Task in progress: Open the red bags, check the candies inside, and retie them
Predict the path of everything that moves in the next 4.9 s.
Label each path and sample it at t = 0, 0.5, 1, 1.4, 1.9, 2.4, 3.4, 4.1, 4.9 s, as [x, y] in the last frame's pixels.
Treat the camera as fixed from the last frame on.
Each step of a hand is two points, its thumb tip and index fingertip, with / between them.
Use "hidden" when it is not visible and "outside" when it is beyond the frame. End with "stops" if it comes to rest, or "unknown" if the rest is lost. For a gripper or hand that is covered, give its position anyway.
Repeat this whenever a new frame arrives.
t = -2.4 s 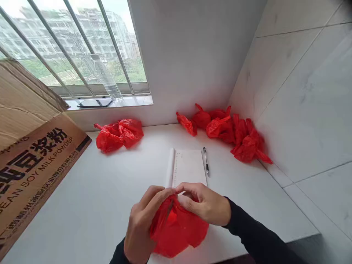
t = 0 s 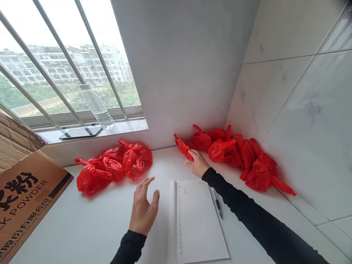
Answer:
red plastic candy bag: [185, 149] [188, 200] [176, 232] [180, 254] [192, 247] outside outside outside outside
left hand: [157, 189]/[155, 179] [167, 210]/[170, 202] [155, 253]/[161, 229] [142, 263]/[150, 241] [169, 253]/[170, 233] outside/[139, 258] outside outside outside
right hand: [188, 160]/[186, 151] [196, 252]/[181, 224] [203, 225]/[188, 217] [192, 227]/[182, 223] [207, 220]/[197, 209] [227, 253]/[224, 254] outside outside outside

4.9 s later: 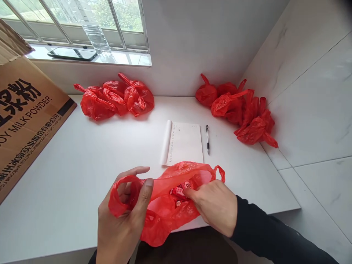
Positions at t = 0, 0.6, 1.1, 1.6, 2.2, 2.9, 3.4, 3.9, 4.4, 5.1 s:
red plastic candy bag: [171, 202] [169, 202] [166, 202] [163, 202] hidden hidden [146, 212] [150, 186] [153, 186] [146, 187]
left hand: [152, 179]/[147, 174] [152, 183]/[146, 177] [142, 175]/[139, 176] [72, 158]/[90, 169] [168, 147]/[159, 171] [145, 158]/[152, 142] [133, 159]/[150, 145] [120, 174]/[128, 152] [149, 178]/[149, 157] [126, 171]/[132, 158]
right hand: [206, 199]/[194, 195] [197, 200]/[185, 197] [190, 183]/[182, 183] [214, 167]/[211, 160] [147, 148]/[108, 119] [150, 155]/[138, 134] [147, 163]/[139, 160] [179, 142]/[176, 147] [159, 170]/[156, 159] [162, 174]/[154, 171]

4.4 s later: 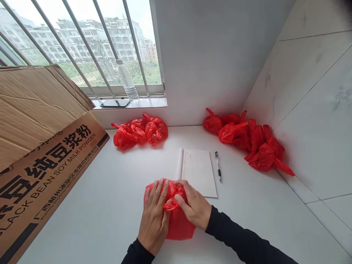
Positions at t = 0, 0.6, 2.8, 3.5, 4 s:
red plastic candy bag: [173, 210] [167, 211] [117, 152] stops
red plastic candy bag: [233, 133] [233, 133] [231, 124] [189, 155] [187, 161]
left hand: [168, 203]/[168, 182] [149, 195]/[153, 182] [171, 168]/[171, 159] [176, 157]/[177, 153] [171, 158]/[170, 160]
right hand: [177, 196]/[174, 184] [180, 200]/[172, 196] [231, 119]/[231, 120] [207, 143]/[201, 144] [205, 153]/[205, 154]

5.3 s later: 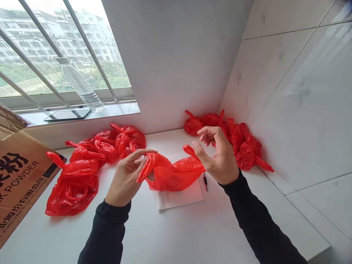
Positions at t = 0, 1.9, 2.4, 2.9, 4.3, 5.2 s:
red plastic candy bag: [173, 174] [167, 187] [166, 182] [167, 185] [179, 193] [185, 195]
left hand: [156, 161]/[156, 155] [152, 180]/[157, 161] [151, 171]/[153, 155] [149, 177]/[152, 155] [143, 153]/[148, 173] [199, 196]/[200, 185]

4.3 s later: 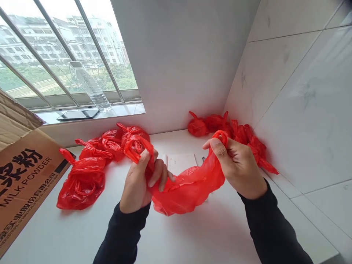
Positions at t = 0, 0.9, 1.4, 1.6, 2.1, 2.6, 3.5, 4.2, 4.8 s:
red plastic candy bag: [184, 188] [190, 191] [182, 200] [181, 198] [177, 195] [176, 196] [176, 182] [180, 177] [177, 172]
left hand: [151, 150]/[155, 169] [204, 192]/[204, 182] [185, 163]/[176, 185] [179, 159]/[177, 177] [180, 173]/[171, 171] [179, 171]/[174, 170] [170, 159]/[177, 153] [168, 154]/[172, 151] [154, 151]/[154, 163]
right hand: [212, 143]/[205, 153] [188, 172]/[183, 160] [184, 168]/[178, 155] [185, 165]/[187, 168] [177, 181]/[177, 164] [177, 174]/[175, 163] [184, 153]/[185, 155] [186, 153]/[184, 152] [191, 149]/[187, 149]

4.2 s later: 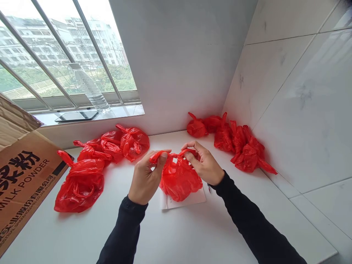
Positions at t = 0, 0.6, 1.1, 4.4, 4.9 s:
red plastic candy bag: [179, 178] [176, 173] [165, 160] [106, 168] [106, 168]
red plastic candy bag: [197, 128] [197, 128] [197, 128] [191, 132] [177, 162]
left hand: [167, 155]/[171, 151] [153, 152]/[153, 164] [135, 150]/[133, 160] [134, 143]/[141, 141] [171, 156]/[172, 155]
right hand: [185, 153]/[183, 152] [190, 149]/[186, 150] [196, 145]/[194, 144] [197, 125]/[196, 119] [188, 144]/[182, 139]

